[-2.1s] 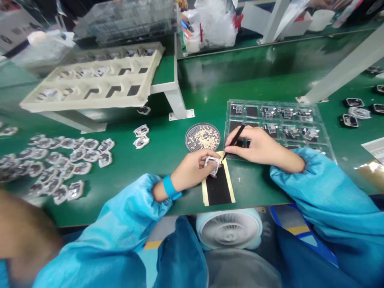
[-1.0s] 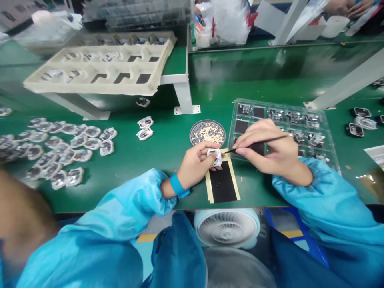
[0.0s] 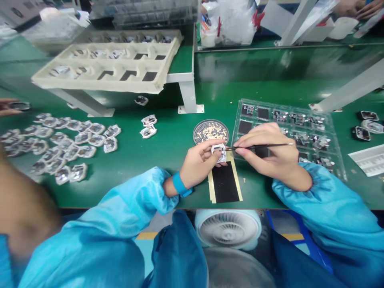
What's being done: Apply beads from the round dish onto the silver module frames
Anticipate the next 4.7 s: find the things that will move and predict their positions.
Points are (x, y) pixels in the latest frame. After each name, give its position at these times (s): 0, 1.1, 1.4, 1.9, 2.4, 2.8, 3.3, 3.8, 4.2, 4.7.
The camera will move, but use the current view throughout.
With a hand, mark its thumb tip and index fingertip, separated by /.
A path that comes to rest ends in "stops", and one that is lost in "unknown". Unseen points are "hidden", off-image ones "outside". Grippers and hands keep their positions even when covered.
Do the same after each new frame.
black tweezers: (260, 146) (330, 81) (259, 103) (262, 102) (238, 137) (235, 133) (235, 132) stops
silver module frame: (219, 153) (213, 149) (216, 155) (214, 150) (210, 141) (214, 138) (215, 138) stops
small circuit board: (248, 110) (248, 110) (248, 110) (248, 108) (215, 144) (215, 139) stops
left hand: (226, 152)/(225, 142) (223, 153)/(214, 141) (224, 156)/(223, 149) (217, 147)/(220, 140) (210, 131)/(211, 130) (207, 132)/(214, 127) (207, 133)/(215, 127) (218, 147)/(217, 127) stops
right hand: (238, 153)/(239, 148) (311, 83)/(293, 93) (251, 109)/(254, 103) (251, 108)/(253, 101) (221, 147)/(222, 146) (220, 140)/(217, 141) (221, 139)/(219, 143) (222, 138)/(222, 143) (220, 139)/(224, 141) (222, 141)/(225, 134)

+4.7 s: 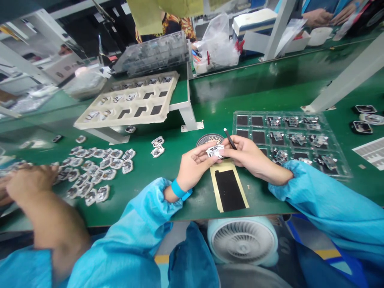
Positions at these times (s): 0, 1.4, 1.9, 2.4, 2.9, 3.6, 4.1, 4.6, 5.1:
black tweezers: (232, 142) (232, 148) (229, 151) (226, 152) (230, 149) (234, 156) (220, 142) (255, 136) (244, 146)
silver module frame: (215, 151) (218, 155) (215, 156) (215, 157) (214, 154) (213, 156) (182, 136) hidden hidden
silver module frame: (158, 151) (158, 151) (158, 151) (158, 151) (158, 151) (158, 151) (158, 151) (158, 151) (173, 146)
small circuit board: (216, 151) (218, 155) (216, 156) (215, 157) (215, 153) (194, 141) (183, 135) hidden hidden
left hand: (219, 159)/(216, 143) (212, 155)/(218, 147) (219, 159)/(219, 150) (219, 159)/(217, 151) (218, 157)/(214, 150) (215, 159)/(216, 151) (182, 138)/(181, 133) (154, 132)/(151, 137) (180, 151)/(170, 144)
right hand: (219, 153)/(222, 146) (219, 157)/(223, 157) (217, 158)/(224, 159) (218, 158)/(224, 160) (218, 159)/(217, 155) (223, 160)/(217, 154) (221, 146)/(220, 144) (247, 133)/(244, 143) (234, 154)/(232, 151)

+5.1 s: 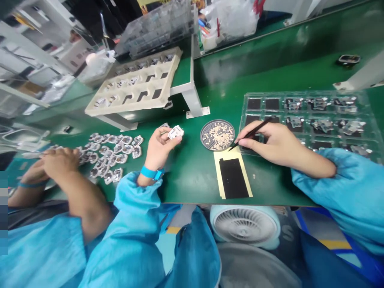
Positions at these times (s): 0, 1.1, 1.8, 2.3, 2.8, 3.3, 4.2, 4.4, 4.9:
black tweezers: (251, 133) (259, 137) (252, 140) (250, 140) (258, 139) (251, 130) (311, 89) (284, 109) (253, 129)
silver module frame: (176, 133) (212, 143) (212, 144) (213, 144) (213, 141) (213, 141) (209, 149) (210, 147) (213, 144)
left hand: (182, 138)/(173, 130) (219, 142)/(212, 137) (220, 142)/(213, 137) (220, 142)/(213, 137) (219, 139)/(215, 135) (213, 134)/(212, 134) (219, 141)/(221, 139) (217, 138)/(222, 135) (213, 139)/(220, 134)
right hand: (239, 142)/(238, 139) (236, 143)/(236, 139) (235, 145)/(234, 141) (234, 145)/(232, 141) (236, 145)/(237, 141) (243, 138)/(245, 134) (293, 98)/(300, 89) (261, 113)/(260, 106) (231, 141)/(233, 135)

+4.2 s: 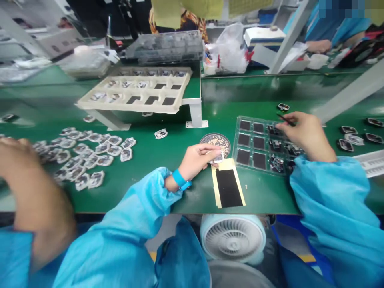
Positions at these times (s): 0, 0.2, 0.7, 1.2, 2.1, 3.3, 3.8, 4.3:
black tweezers: (287, 121) (275, 131) (251, 144) (239, 149) (239, 150) (240, 149) (242, 152) (240, 157)
left hand: (222, 151)/(221, 149) (221, 147)/(223, 146) (217, 149)/(221, 145) (224, 161)/(225, 144) (227, 160)/(225, 144) (229, 158)/(227, 152) (225, 158)/(226, 153) (222, 159)/(227, 154)
right hand: (275, 125)/(279, 119) (258, 132)/(257, 127) (233, 151)/(233, 147) (227, 153)/(228, 156) (226, 156)/(230, 151) (225, 157)/(228, 155) (226, 156)/(228, 155) (232, 161)/(228, 156)

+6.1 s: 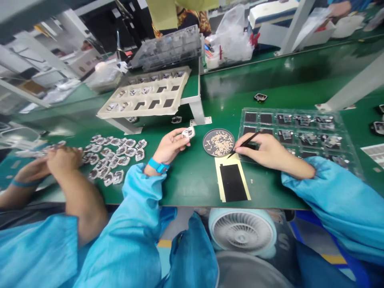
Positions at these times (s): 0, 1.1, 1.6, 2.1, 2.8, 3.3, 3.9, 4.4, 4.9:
black tweezers: (244, 144) (246, 151) (243, 158) (243, 157) (249, 146) (295, 125) (294, 125) (251, 142) (245, 149)
silver module frame: (188, 134) (215, 169) (216, 169) (216, 169) (216, 168) (222, 165) (219, 154) (221, 147) (222, 144)
small circuit board: (286, 137) (286, 137) (286, 137) (286, 137) (286, 137) (286, 137) (285, 135) (231, 148) (226, 148)
left hand: (191, 139)/(188, 130) (220, 168)/(225, 165) (218, 168)/(224, 165) (217, 171)/(225, 165) (219, 172)/(223, 165) (231, 163)/(227, 162) (221, 153)/(225, 147) (221, 151)/(224, 139) (221, 150)/(222, 137)
right hand: (237, 150)/(236, 147) (236, 158)/(235, 155) (232, 164)/(229, 161) (232, 166)/(230, 161) (245, 147)/(245, 149) (283, 132)/(288, 131) (289, 134)/(293, 127) (237, 150)/(243, 149) (231, 151)/(239, 154)

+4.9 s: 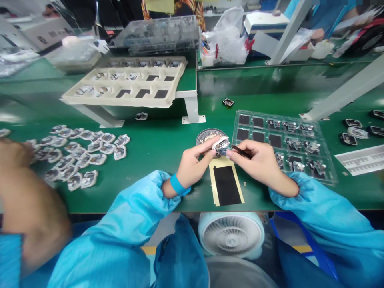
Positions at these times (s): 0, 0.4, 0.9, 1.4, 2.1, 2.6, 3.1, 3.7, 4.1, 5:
black tweezers: (242, 152) (243, 152) (238, 146) (237, 146) (239, 146) (238, 146) (236, 145) (239, 148) (237, 156) (237, 139)
silver module frame: (220, 146) (219, 144) (221, 148) (221, 149) (222, 152) (219, 152) (221, 151) (221, 156) (218, 156) hidden
left hand: (217, 152)/(219, 138) (215, 148)/(215, 134) (217, 154)/(220, 139) (223, 159)/(221, 140) (225, 160)/(223, 144) (222, 157)/(221, 149) (226, 155)/(218, 152) (222, 160)/(221, 155) (220, 159)/(219, 154) (169, 111)/(169, 116)
right hand: (228, 153)/(235, 157) (229, 155)/(235, 157) (227, 152)/(233, 160) (226, 150)/(233, 159) (224, 155)/(224, 148) (223, 155)/(220, 150) (223, 155)/(223, 151) (231, 156)/(227, 151) (230, 160)/(221, 151) (232, 140)/(227, 138)

